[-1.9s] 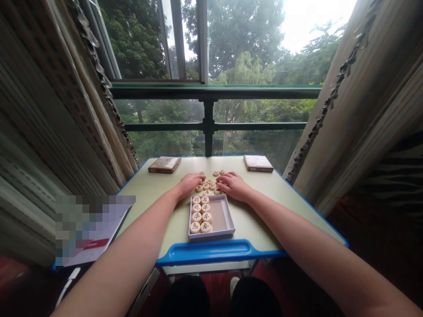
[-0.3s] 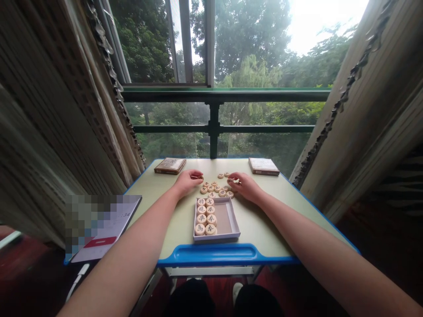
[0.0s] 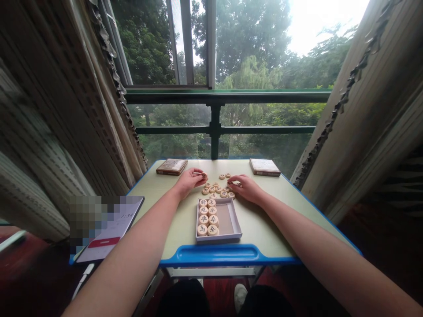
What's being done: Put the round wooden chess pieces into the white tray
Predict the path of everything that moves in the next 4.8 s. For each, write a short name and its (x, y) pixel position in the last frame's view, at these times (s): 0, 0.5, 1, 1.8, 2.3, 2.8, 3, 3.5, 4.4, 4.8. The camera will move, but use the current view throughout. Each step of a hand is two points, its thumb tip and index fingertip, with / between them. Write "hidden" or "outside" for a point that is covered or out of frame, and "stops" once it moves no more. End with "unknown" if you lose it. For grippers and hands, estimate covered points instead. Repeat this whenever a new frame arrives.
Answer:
left hand: (206, 175)/(203, 172) (207, 175)/(207, 172) (210, 179)/(207, 175) (202, 181)/(200, 181) (204, 180)/(203, 176) (213, 189)/(212, 184) (206, 181)/(209, 180) (204, 183)/(209, 182) (212, 192)/(207, 189) (213, 186)/(215, 185)
right hand: (230, 185)/(227, 182) (231, 183)/(228, 182) (234, 182)/(229, 180) (232, 183)/(229, 183) (229, 187)/(225, 186) (227, 187)/(225, 188) (227, 190)/(223, 189) (225, 192)/(223, 190) (232, 194)/(228, 189) (233, 194)/(229, 190)

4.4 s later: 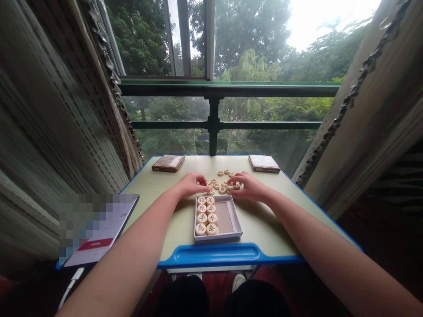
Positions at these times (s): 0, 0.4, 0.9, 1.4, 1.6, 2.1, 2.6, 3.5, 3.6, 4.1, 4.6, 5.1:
left hand: (211, 189)/(206, 186) (212, 183)/(214, 182) (215, 188)/(220, 189) (220, 193)/(221, 188) (220, 190)/(222, 185) (205, 174)/(208, 167) (204, 175)/(207, 171) stops
right hand: (232, 191)/(228, 186) (233, 191)/(229, 187) (228, 192)/(226, 187) (242, 177)/(239, 173) (237, 178)/(235, 173) (230, 179)/(229, 169) (220, 175)/(219, 172) (221, 177)/(219, 176) (219, 177)/(219, 177) (227, 178)/(225, 179) (226, 178)/(224, 178) (218, 177)/(217, 176)

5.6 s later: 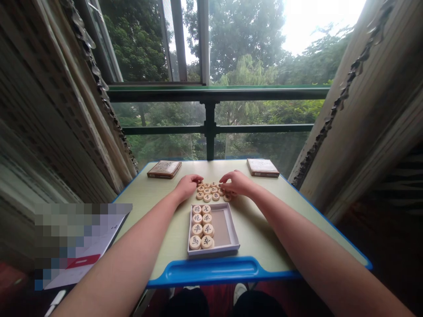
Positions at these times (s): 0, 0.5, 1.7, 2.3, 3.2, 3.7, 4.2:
left hand: (196, 184)/(204, 179) (202, 183)/(204, 180) (203, 184)/(207, 183) (202, 184)/(205, 184) (200, 182)/(202, 179) (207, 185)/(209, 185) (205, 178)/(205, 177)
right hand: (223, 185)/(220, 183) (229, 185)/(226, 184) (229, 184)/(227, 181) (239, 188)/(236, 186) (229, 189)/(224, 185) (231, 200)/(228, 196) (241, 199)/(239, 190)

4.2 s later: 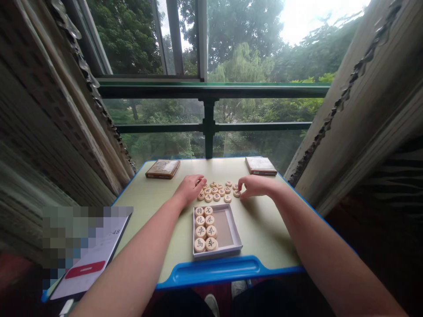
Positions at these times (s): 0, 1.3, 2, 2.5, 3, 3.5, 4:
round wooden chess piece: (237, 194) (236, 188) (236, 188) (236, 188) (235, 187) (235, 185) hidden
left hand: (205, 179)/(205, 177) (212, 183)/(211, 177) (207, 175)/(209, 173) (211, 177)/(213, 172) (217, 182)/(219, 180) (206, 186)/(208, 183) (209, 188)/(210, 184)
right hand: (241, 199)/(239, 190) (266, 177)/(264, 182) (260, 177)/(259, 182) (239, 183)/(239, 184) (217, 190)/(216, 182) (233, 188)/(235, 185) (229, 189)/(224, 186)

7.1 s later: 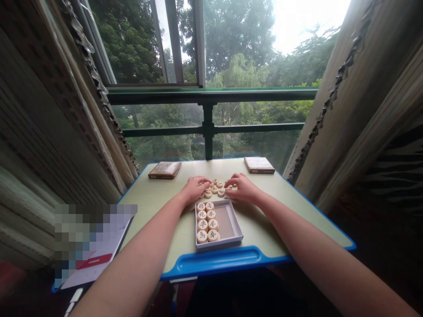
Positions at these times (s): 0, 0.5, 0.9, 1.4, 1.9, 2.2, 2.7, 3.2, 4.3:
left hand: (210, 183)/(212, 183) (209, 187)/(214, 184) (211, 188)/(215, 186) (212, 187)/(214, 186) (214, 183)/(213, 181) (220, 186)/(221, 186) (218, 184)/(217, 192) (208, 182)/(207, 179) (207, 182)/(207, 180)

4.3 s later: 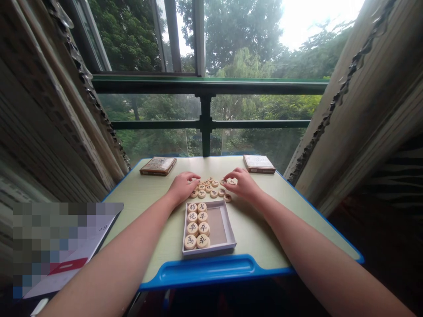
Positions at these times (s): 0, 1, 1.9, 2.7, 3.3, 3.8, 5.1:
round wooden chess piece: hidden hidden hidden (237, 187) (233, 192) (233, 190) (216, 185)
left hand: (201, 180)/(202, 178) (203, 178)/(204, 178) (191, 182)/(198, 178) (192, 184)/(199, 179) (192, 184)/(199, 180) (191, 183)/(198, 180) (212, 182)/(213, 186)
right hand: (223, 185)/(223, 182) (219, 182)/(221, 179) (233, 180)/(233, 177) (236, 185)/(237, 187) (234, 192)/(236, 191) (235, 192)/(235, 189) (216, 190)/(217, 183)

